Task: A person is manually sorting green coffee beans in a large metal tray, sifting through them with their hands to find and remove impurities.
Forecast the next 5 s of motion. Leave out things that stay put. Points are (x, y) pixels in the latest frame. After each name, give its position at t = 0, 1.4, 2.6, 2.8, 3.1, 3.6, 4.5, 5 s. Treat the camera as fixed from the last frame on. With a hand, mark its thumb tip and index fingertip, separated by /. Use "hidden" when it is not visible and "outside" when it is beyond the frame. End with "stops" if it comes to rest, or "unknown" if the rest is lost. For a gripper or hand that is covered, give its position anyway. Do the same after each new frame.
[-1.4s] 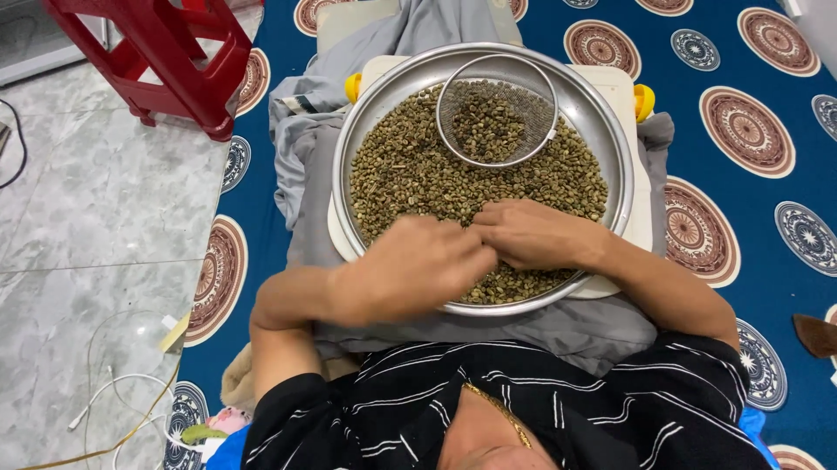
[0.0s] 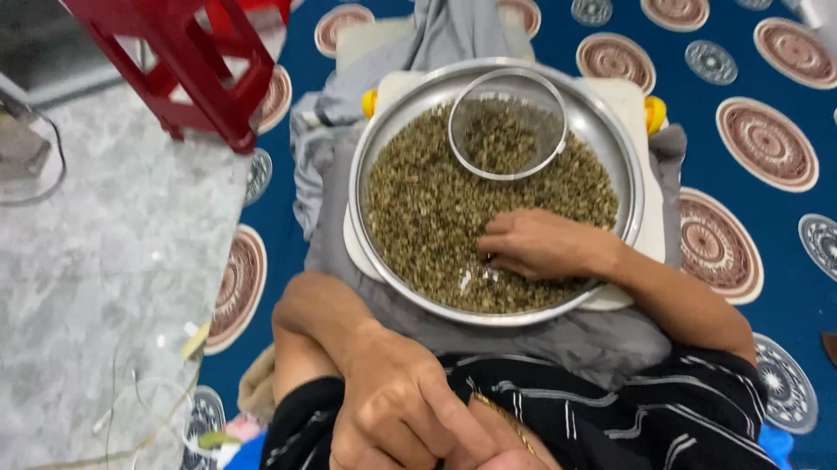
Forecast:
green coffee beans: (489, 205) (492, 224) (489, 227) (486, 231) (487, 227) stops
left hand: (285, 434)/(308, 376) (244, 439)/(359, 462) (465, 233)/(472, 231) (456, 240)/(464, 239) (458, 238)/(474, 235) (471, 195)/(483, 199) (463, 222)/(471, 222) (463, 217)/(476, 212)
right hand: (493, 259)/(484, 257) (496, 275)/(489, 268) (497, 248)/(502, 235) (490, 248)/(500, 238) (493, 249)/(503, 239) (489, 263)/(486, 249) (507, 234)/(503, 234) (497, 244)/(493, 238)

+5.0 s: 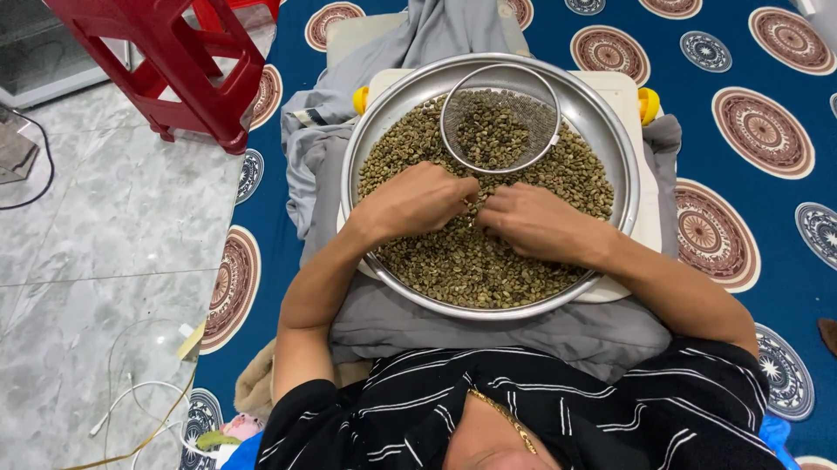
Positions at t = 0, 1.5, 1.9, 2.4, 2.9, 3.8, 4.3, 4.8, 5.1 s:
left hand: (456, 201)/(469, 195) (463, 201)/(476, 191) (503, 311)/(491, 321) (397, 189)/(423, 169) (420, 194)/(428, 187) (448, 185)/(449, 186) (448, 202)/(456, 200) (433, 214)/(430, 209) (447, 194)/(446, 198)
right hand: (492, 227)/(488, 221) (487, 240)/(485, 229) (489, 230)/(486, 222) (493, 215)/(489, 214) (490, 207)/(492, 200) (483, 230)/(477, 211) (493, 208)/(495, 208) (498, 175)/(487, 159) (492, 226)/(486, 219)

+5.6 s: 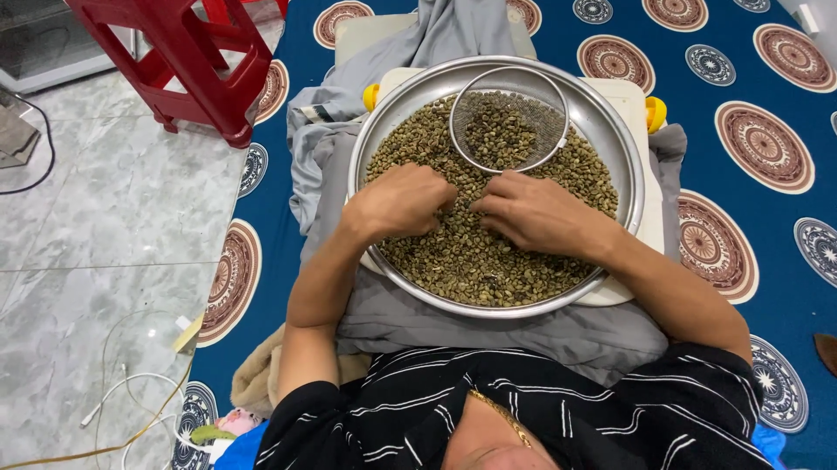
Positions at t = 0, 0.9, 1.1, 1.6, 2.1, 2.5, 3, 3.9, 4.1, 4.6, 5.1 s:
left hand: (433, 216)/(436, 214) (456, 196)/(462, 200) (458, 194)/(464, 199) (461, 190)/(467, 194) (431, 263)/(441, 236) (459, 207)/(461, 208) (466, 198)/(472, 197) (429, 216)/(451, 195) (437, 204)/(440, 206) (457, 227)/(471, 216) (472, 210)/(473, 208)
right hand: (487, 218)/(485, 212) (505, 204)/(504, 205) (503, 203)/(503, 205) (500, 222)/(504, 212) (525, 156)/(520, 127) (494, 260)/(486, 238) (499, 222)/(498, 218) (501, 220)/(495, 216) (500, 212)/(497, 206) (503, 245)/(493, 220) (504, 214)/(504, 208)

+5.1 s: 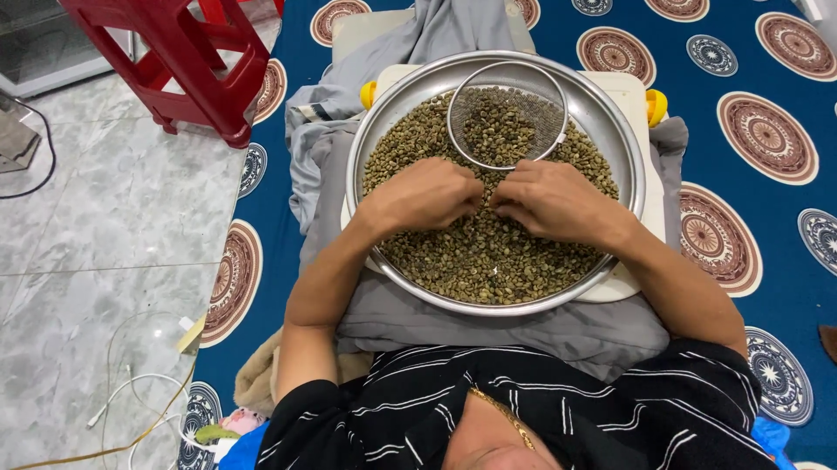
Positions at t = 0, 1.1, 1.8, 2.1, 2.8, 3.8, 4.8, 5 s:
left hand: (470, 205)/(471, 204) (487, 165)/(491, 148) (472, 215)/(476, 212) (471, 209)/(476, 210) (457, 239)/(466, 226) (460, 208)/(464, 208) (459, 228)/(465, 234) (466, 205)/(481, 208)
right hand: (503, 209)/(502, 204) (500, 207)/(501, 205) (510, 208)/(501, 203) (507, 208)/(505, 203) (491, 246)/(479, 229) (492, 233)/(486, 232) (507, 227)/(499, 221) (501, 251)/(491, 236)

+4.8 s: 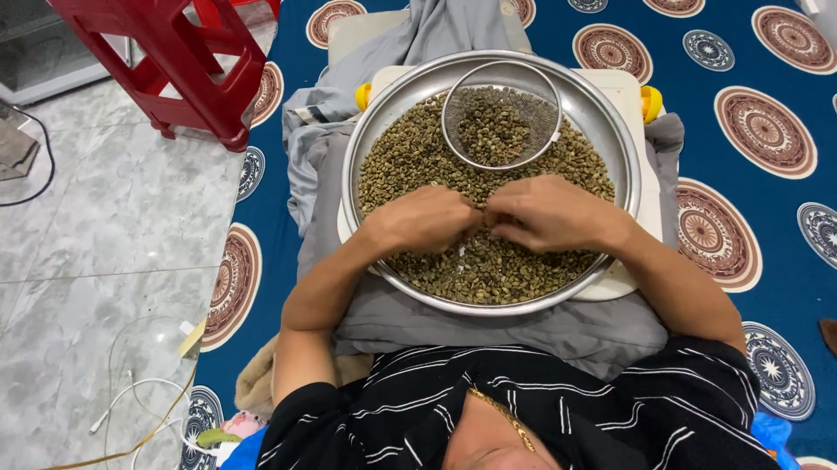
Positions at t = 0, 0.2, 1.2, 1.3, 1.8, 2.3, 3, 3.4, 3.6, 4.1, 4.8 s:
left hand: (455, 229)/(461, 235) (461, 205)/(476, 208) (455, 258)/(469, 240) (458, 238)/(462, 241) (462, 212)/(467, 215) (455, 203)/(469, 195) (456, 232)/(468, 227) (464, 234)/(466, 232) (467, 175)/(474, 178) (459, 225)/(470, 220) (463, 216)/(455, 220)
right hand: (503, 227)/(495, 221) (497, 251)/(487, 236) (498, 225)/(494, 222) (502, 224)/(499, 221) (519, 139)/(508, 104) (494, 255)/(486, 239) (501, 208)/(497, 210) (509, 213)/(499, 212) (504, 238)/(502, 233) (505, 231)/(504, 229) (503, 223)/(500, 218)

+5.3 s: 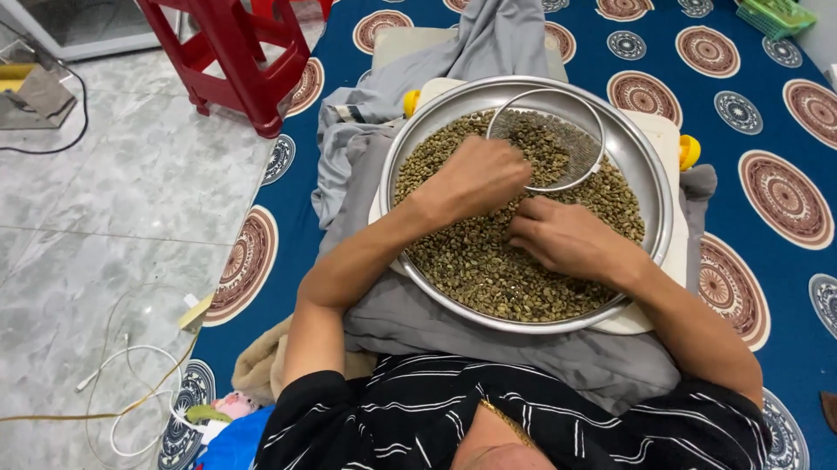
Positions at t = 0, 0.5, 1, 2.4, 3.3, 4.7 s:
left hand: (508, 172)/(503, 177) (495, 249)/(490, 244) (495, 214)/(500, 217) (494, 212)/(506, 217) (496, 222)/(497, 226) (499, 182)/(510, 187)
right hand: (519, 240)/(519, 233) (527, 236)/(529, 230) (541, 199)/(537, 187) (554, 177)/(554, 157) (527, 244)/(526, 235) (522, 245)/(521, 237)

